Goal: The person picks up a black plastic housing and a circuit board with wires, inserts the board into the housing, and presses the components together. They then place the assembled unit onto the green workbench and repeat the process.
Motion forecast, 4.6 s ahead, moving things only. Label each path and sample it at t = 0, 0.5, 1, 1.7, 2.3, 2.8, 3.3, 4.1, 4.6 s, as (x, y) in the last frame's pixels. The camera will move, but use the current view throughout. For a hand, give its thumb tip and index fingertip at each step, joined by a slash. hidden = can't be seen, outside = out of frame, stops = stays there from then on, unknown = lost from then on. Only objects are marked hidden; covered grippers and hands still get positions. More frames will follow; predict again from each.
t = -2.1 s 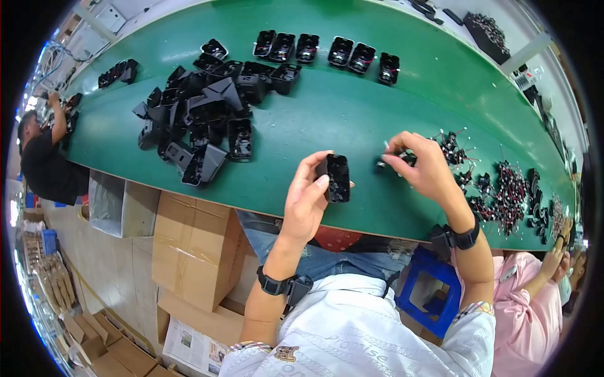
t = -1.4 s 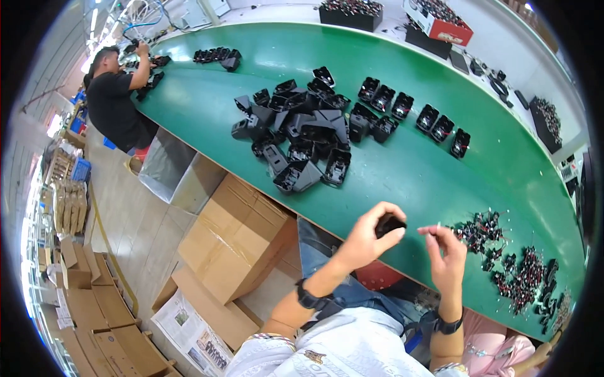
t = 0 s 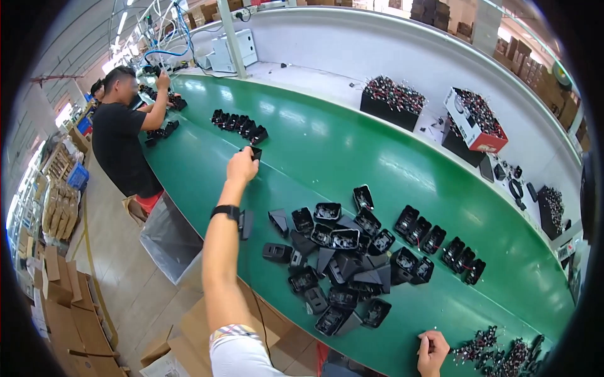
black plastic housing: (255, 154) (294, 186) (292, 203) (367, 367) outside outside outside (413, 370) (414, 371)
small wired circuit board: hidden hidden hidden (419, 358) outside outside (423, 376) outside outside
left hand: (255, 161)/(249, 156) (297, 203)/(288, 193) (296, 205)/(290, 204) (373, 343)/(384, 351) outside/(434, 375) outside (424, 375)/(427, 370) (413, 357)/(426, 352) (416, 357)/(428, 355)
right hand: (426, 335)/(425, 331) (405, 290)/(403, 289) (367, 236)/(365, 237) (421, 361)/(423, 357) outside outside outside/(428, 376) outside outside

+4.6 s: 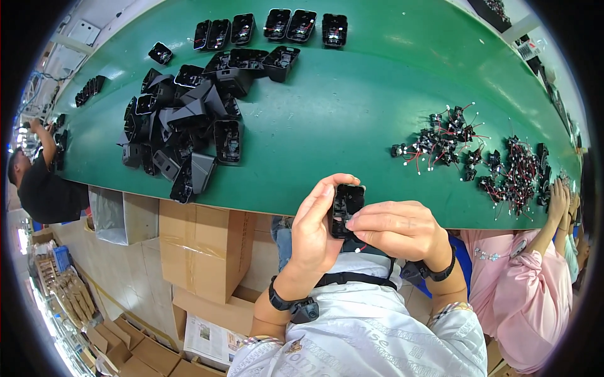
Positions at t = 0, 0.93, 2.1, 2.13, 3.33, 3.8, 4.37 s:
black plastic housing: (346, 210) (348, 190) (346, 30) stops
black plastic housing: (280, 62) (280, 62) (340, 160) stops
small wired circuit board: (346, 221) (343, 191) (346, 34) stops
small wired circuit board: (398, 150) (398, 150) (397, 152) (396, 152) (361, 199) (374, 198) (356, 221)
left hand: (324, 186)/(349, 178) (319, 155)/(335, 148) (315, 169)/(325, 163) (320, 170)/(327, 163) (348, 186)/(364, 178) (372, 207)/(376, 183) (349, 199)/(369, 220)
right hand: (365, 235)/(366, 230) (352, 208)/(361, 187) (403, 169)/(399, 147) (400, 166)/(396, 145) (368, 207)/(372, 200) (375, 203)/(381, 195) (367, 226)/(361, 214)

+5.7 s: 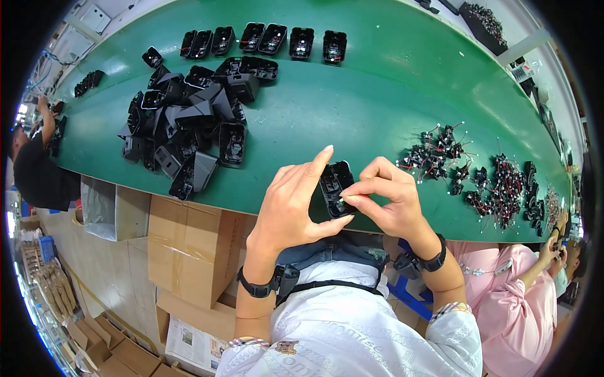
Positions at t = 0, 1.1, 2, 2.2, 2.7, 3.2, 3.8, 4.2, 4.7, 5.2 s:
black plastic housing: (337, 188) (338, 192) (333, 196) (334, 195) (341, 191) (355, 199) (355, 202) (358, 206) (354, 201) (356, 209)
small wired circuit board: (342, 203) (354, 194) (350, 196) (354, 194) (358, 205) (359, 218) (372, 209) (372, 213) (363, 210) (358, 219)
left hand: (342, 216)/(331, 148) (358, 195)/(323, 176) (355, 195)/(318, 191) (356, 196)/(320, 188) (359, 210)/(320, 169) (356, 221)/(355, 171) (360, 221)/(352, 172) (366, 223)/(356, 176) (363, 223)/(350, 175) (363, 232)/(352, 180)
right hand: (349, 200)/(347, 192) (356, 196)/(363, 202) (350, 196)/(360, 208) (356, 199)/(365, 209) (362, 224)/(363, 192) (362, 230)/(365, 220) (373, 214)/(389, 219) (375, 204)/(391, 218) (371, 210)/(375, 202) (368, 219)/(376, 217)

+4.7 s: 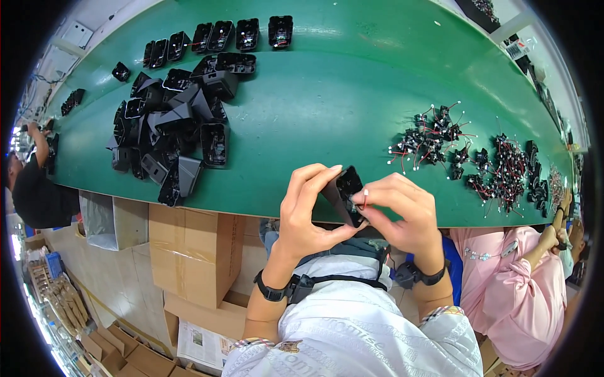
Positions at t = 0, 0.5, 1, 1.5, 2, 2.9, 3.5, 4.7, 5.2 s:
black plastic housing: (344, 196) (348, 205) (352, 203) (348, 193) (344, 197) (321, 18) (291, 20) stops
black plastic housing: (236, 63) (236, 63) (236, 63) (236, 63) (236, 63) (231, 65) hidden (289, 175) (289, 175)
small wired circuit board: (355, 205) (351, 214) (355, 214) (359, 205) (342, 204) (312, 83) (292, 23) stops
left hand: (357, 217)/(339, 168) (357, 227)/(341, 173) (358, 225)/(345, 172) (356, 212)/(339, 164) (350, 219)/(336, 165) (238, 76)/(219, 55) (288, 112)/(285, 90) (352, 184)/(347, 156) (379, 163)/(372, 157)
right hand: (363, 203)/(367, 196) (361, 214)/(369, 211) (358, 214)/(373, 215) (364, 205)/(379, 210) (362, 215)/(359, 201) (313, 44)/(319, 10) (414, 135)/(403, 104) (380, 125)/(375, 114) (388, 120)/(386, 115)

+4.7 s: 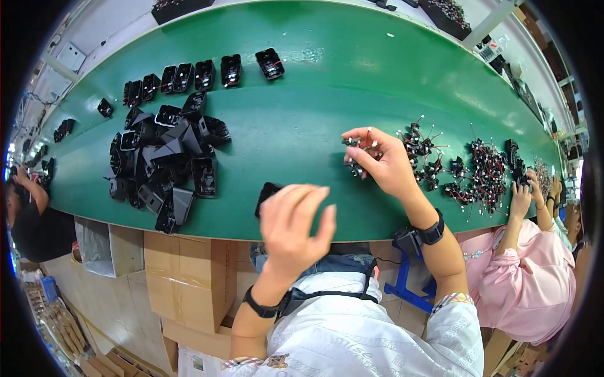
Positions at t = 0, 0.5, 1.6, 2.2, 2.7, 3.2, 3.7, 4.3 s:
black plastic housing: (268, 200) (268, 200) (268, 200) (275, 212) (301, 231) (314, 240) (311, 217) (296, 59)
small wired circuit board: (351, 142) (359, 140) (333, 217) (328, 229) (305, 240) (314, 244) (310, 223) hidden
small wired circuit board: hidden (357, 176) (312, 183) stops
left hand: (326, 206)/(318, 181) (352, 184)/(345, 179) (329, 225)/(331, 235) (280, 229)/(281, 182) (321, 244)/(307, 198) (336, 260)/(323, 206) (338, 234)/(312, 191) (226, 186)/(211, 171)
right hand: (350, 149)/(346, 139) (358, 144)/(356, 139) (339, 216)/(334, 208) (338, 227)/(341, 223) (318, 243)/(315, 240) (325, 250)/(326, 245) (327, 246)/(326, 192) (294, 78)/(296, 48)

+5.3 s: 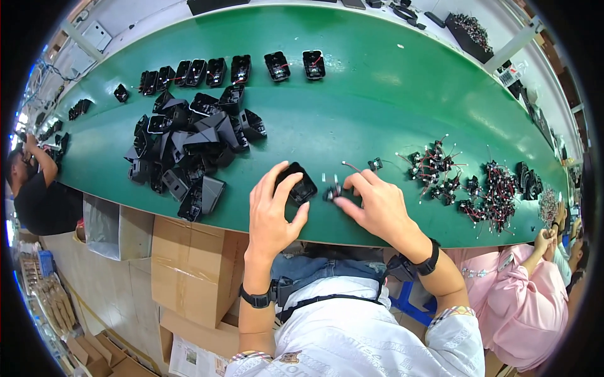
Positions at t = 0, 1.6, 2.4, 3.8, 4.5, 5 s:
black plastic housing: (296, 184) (289, 188) (289, 188) (319, 223) (334, 222) (337, 196)
small wired circuit board: (333, 193) (373, 209) (359, 217) (327, 238) hidden hidden
small wired circuit board: (337, 189) (321, 190) (321, 190) (321, 190) (321, 190) hidden
left hand: (304, 207)/(296, 175) (370, 222)/(361, 197) (351, 229)/(348, 219) (323, 248)/(311, 194) (341, 244)/(329, 195) (341, 217)/(329, 171)
right hand: (340, 206)/(349, 186) (371, 218)/(369, 206) (363, 226)/(366, 216) (337, 242)/(335, 236) (344, 234)/(342, 225) (346, 222)/(340, 191)

